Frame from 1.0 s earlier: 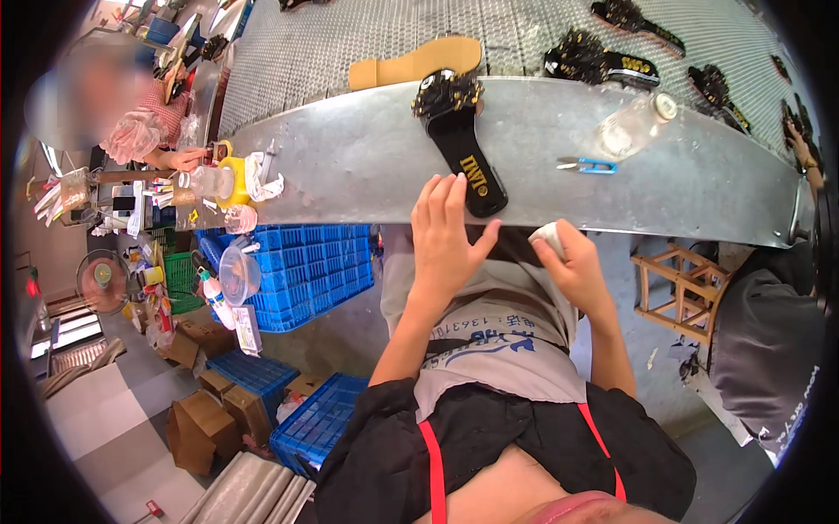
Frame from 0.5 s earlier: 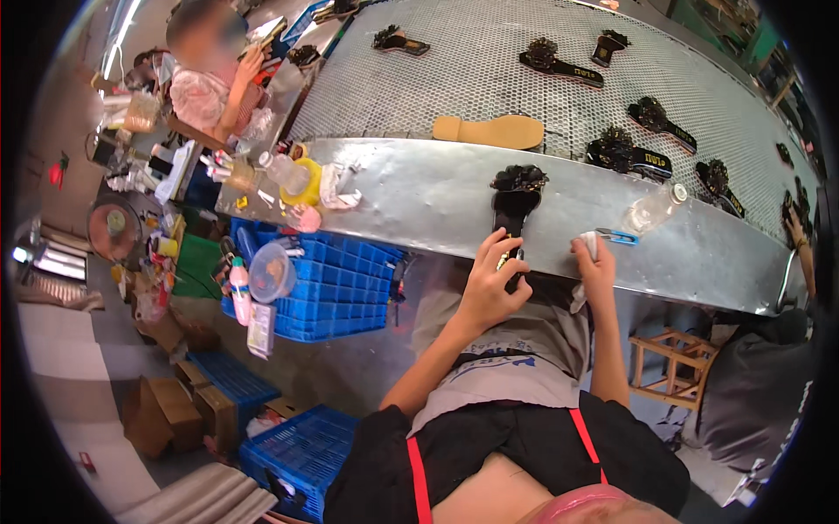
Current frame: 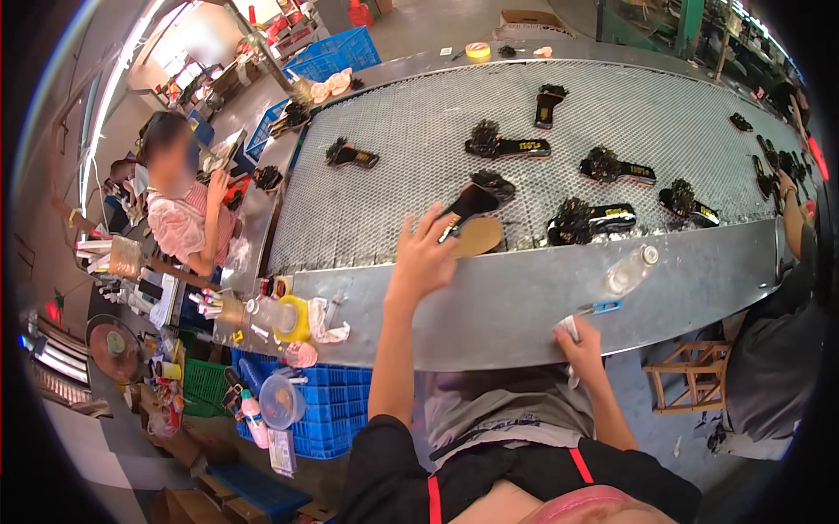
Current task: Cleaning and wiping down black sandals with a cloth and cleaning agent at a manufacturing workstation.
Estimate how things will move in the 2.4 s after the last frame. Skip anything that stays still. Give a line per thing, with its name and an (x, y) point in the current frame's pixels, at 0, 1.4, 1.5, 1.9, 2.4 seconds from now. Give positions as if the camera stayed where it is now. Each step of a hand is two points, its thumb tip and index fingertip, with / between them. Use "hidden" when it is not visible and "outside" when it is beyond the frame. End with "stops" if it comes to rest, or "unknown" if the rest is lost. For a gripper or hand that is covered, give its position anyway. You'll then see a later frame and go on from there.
black sandal with beaded decoration: (472, 203) (441, 163) (441, 163) hidden hidden
white cloth: (569, 329) (541, 348) (512, 356) (497, 378) (534, 369)
left hand: (450, 258)/(457, 245) (414, 455)/(419, 454) (407, 467)/(410, 460) (368, 496)/(364, 479) (464, 501)/(480, 486)
right hand: (558, 332)/(562, 335) (532, 358)/(537, 356) (503, 368)/(513, 365) (490, 388)/(492, 387) (524, 362)/(523, 366)

